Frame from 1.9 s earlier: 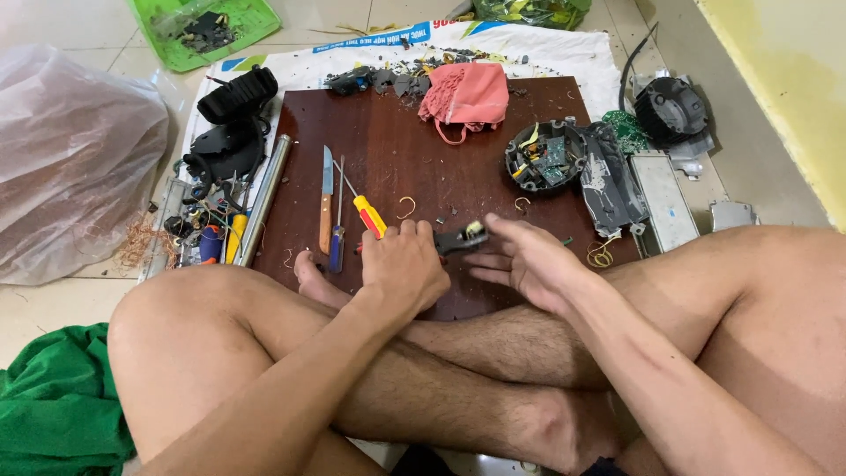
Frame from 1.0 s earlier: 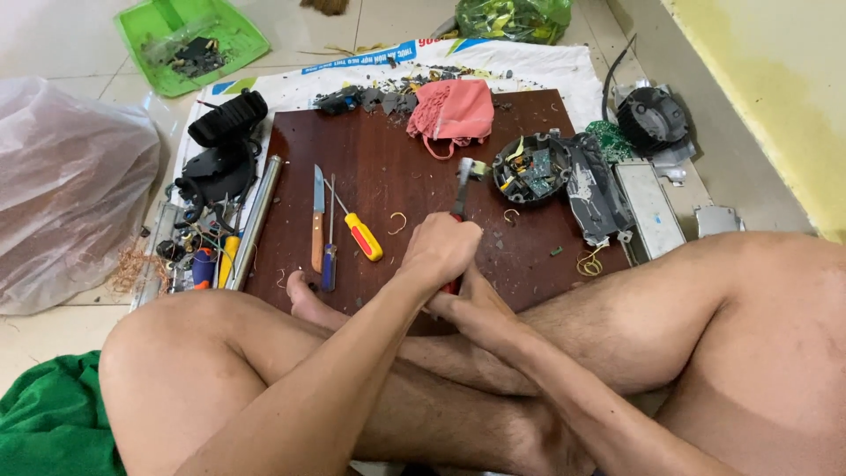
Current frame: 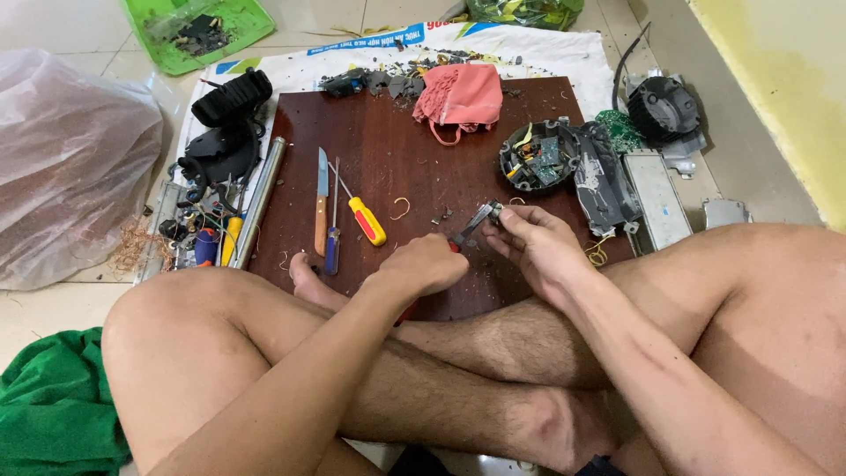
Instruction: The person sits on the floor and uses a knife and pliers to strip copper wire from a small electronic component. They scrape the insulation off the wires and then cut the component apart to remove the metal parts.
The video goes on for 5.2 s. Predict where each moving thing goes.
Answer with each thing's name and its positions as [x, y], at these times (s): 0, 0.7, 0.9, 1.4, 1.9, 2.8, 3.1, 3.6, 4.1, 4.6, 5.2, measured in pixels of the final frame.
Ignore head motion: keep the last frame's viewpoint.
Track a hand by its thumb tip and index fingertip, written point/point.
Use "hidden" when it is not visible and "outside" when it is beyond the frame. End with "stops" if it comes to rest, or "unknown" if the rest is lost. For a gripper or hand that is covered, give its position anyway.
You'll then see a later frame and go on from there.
red and black pliers: [448, 249] [433, 241] [430, 230] [426, 236] [376, 276] [376, 276] [376, 276] [376, 276] [410, 253] [435, 236] [471, 230]
small black and yellow transformer: [493, 213] [487, 211] [487, 210] [504, 210] [486, 221] [486, 224] [482, 226] [490, 224] [491, 244] [500, 236] [495, 233]
left hand: [450, 267]/[442, 255] [429, 261]/[426, 247] [425, 257]/[423, 232] [421, 258]/[416, 255] [463, 225]/[450, 219] [475, 227]/[475, 222] [468, 233]/[473, 226] [452, 250]/[443, 243] [400, 251]/[392, 252] [436, 257]/[425, 252] [460, 255]/[448, 250]
right hand: [505, 210]/[503, 209] [496, 222]/[495, 208] [501, 221]/[498, 213] [522, 211]/[520, 209] [507, 217]/[506, 219] [495, 218]/[483, 221] [493, 224]/[483, 209] [485, 228]/[488, 218] [489, 241]/[491, 234] [507, 235]/[506, 223] [544, 223]/[546, 214]

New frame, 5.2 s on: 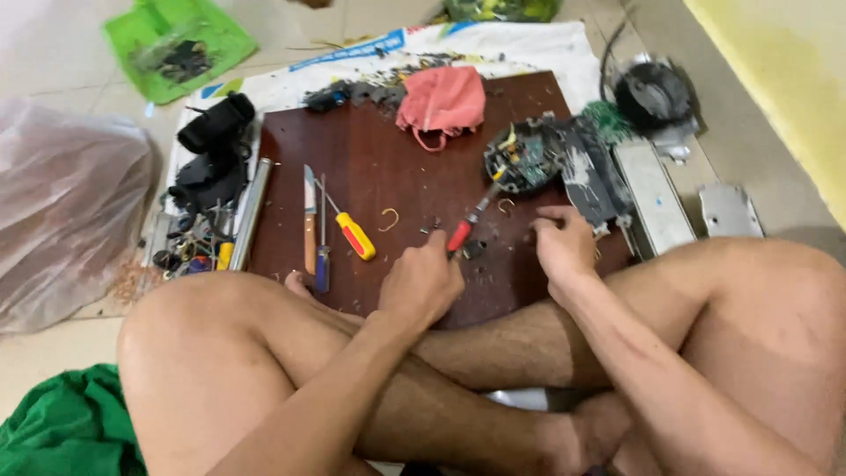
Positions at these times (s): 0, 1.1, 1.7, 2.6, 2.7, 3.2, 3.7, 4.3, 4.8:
red and black pliers: [456, 241] [450, 258] [451, 241] [456, 243] [453, 281] [452, 270] [453, 292] stops
small black and yellow transformer: [475, 249] [475, 249] [475, 249] [475, 249] [458, 230] [327, 160] [327, 160] [394, 209] [468, 264]
left hand: [450, 263]/[440, 258] [454, 273]/[443, 271] [449, 265]/[438, 262] [457, 263]/[446, 259] [447, 281]/[437, 275] [444, 285]/[431, 281] [380, 205]/[360, 199] [346, 199]/[343, 198] [467, 250]/[463, 250]
right hand: [536, 223]/[537, 213] [524, 231]/[522, 224] [539, 234]/[536, 227] [519, 242]/[519, 233] [532, 233]/[531, 225] [508, 248]/[506, 242] [488, 253]/[495, 247] [490, 246]/[499, 245] [482, 276]/[483, 248]

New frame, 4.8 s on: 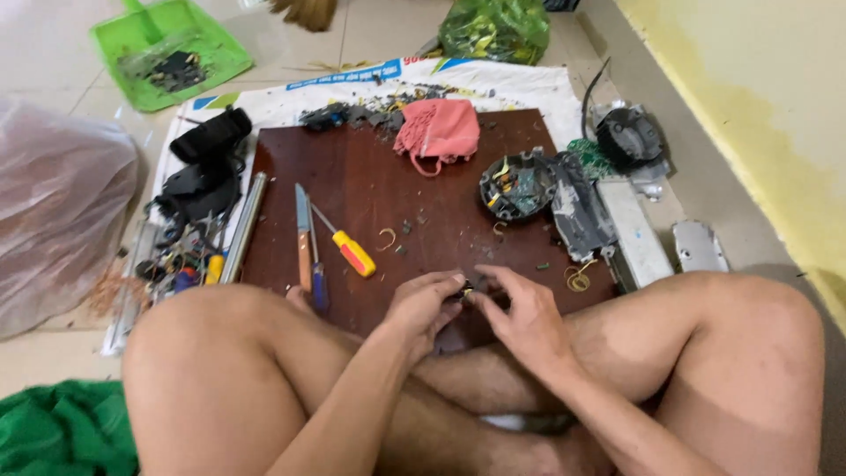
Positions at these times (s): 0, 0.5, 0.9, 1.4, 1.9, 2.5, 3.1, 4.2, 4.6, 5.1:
small black and yellow transformer: [467, 288] [473, 306] [471, 307] [447, 286] [450, 292] [411, 275] [447, 288] [475, 294] [471, 293] [498, 268]
thin yellow tape strip: hidden hidden hidden [458, 297] [467, 291] [479, 284] [487, 297] hidden hidden [477, 295]
left hand: [462, 274]/[457, 273] [468, 304]/[462, 289] [469, 304]/[462, 290] [437, 280]/[439, 273] [445, 284]/[444, 284] [393, 266]/[416, 273] [430, 268]/[444, 292] [461, 286]/[459, 294] [458, 293]/[452, 288] [423, 317]/[412, 291]
right hand: [477, 300]/[480, 272] [480, 308]/[473, 297] [483, 307]/[480, 299] [471, 310]/[473, 303] [478, 303]/[479, 300] [492, 292]/[491, 289] [479, 303]/[481, 294] [490, 292]/[483, 289] [483, 290]/[481, 283] [502, 258]/[502, 255]

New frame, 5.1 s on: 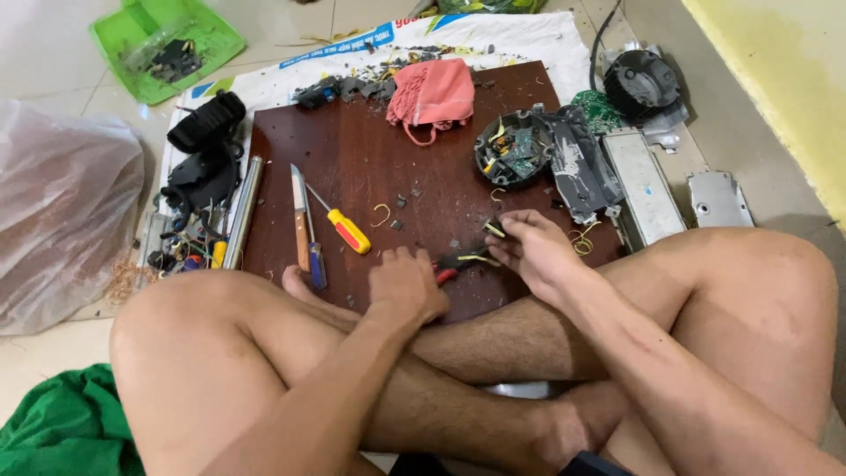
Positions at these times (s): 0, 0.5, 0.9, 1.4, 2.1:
red and black pliers: [440, 275] [454, 236] [463, 248] [458, 251] [448, 218]
small black and yellow transformer: [496, 229] [504, 215] [499, 212] [480, 206] hidden
thin yellow tape strip: [478, 259] [479, 209] [500, 251] stops
left hand: [426, 285]/[415, 261] [441, 264]/[440, 244] [458, 280]/[445, 244] [454, 267]/[443, 250] [458, 238]/[455, 234]
right hand: [501, 219]/[503, 216] [514, 217]/[519, 211] [511, 214]/[515, 206] [486, 249]/[498, 211] [426, 303]/[447, 252]

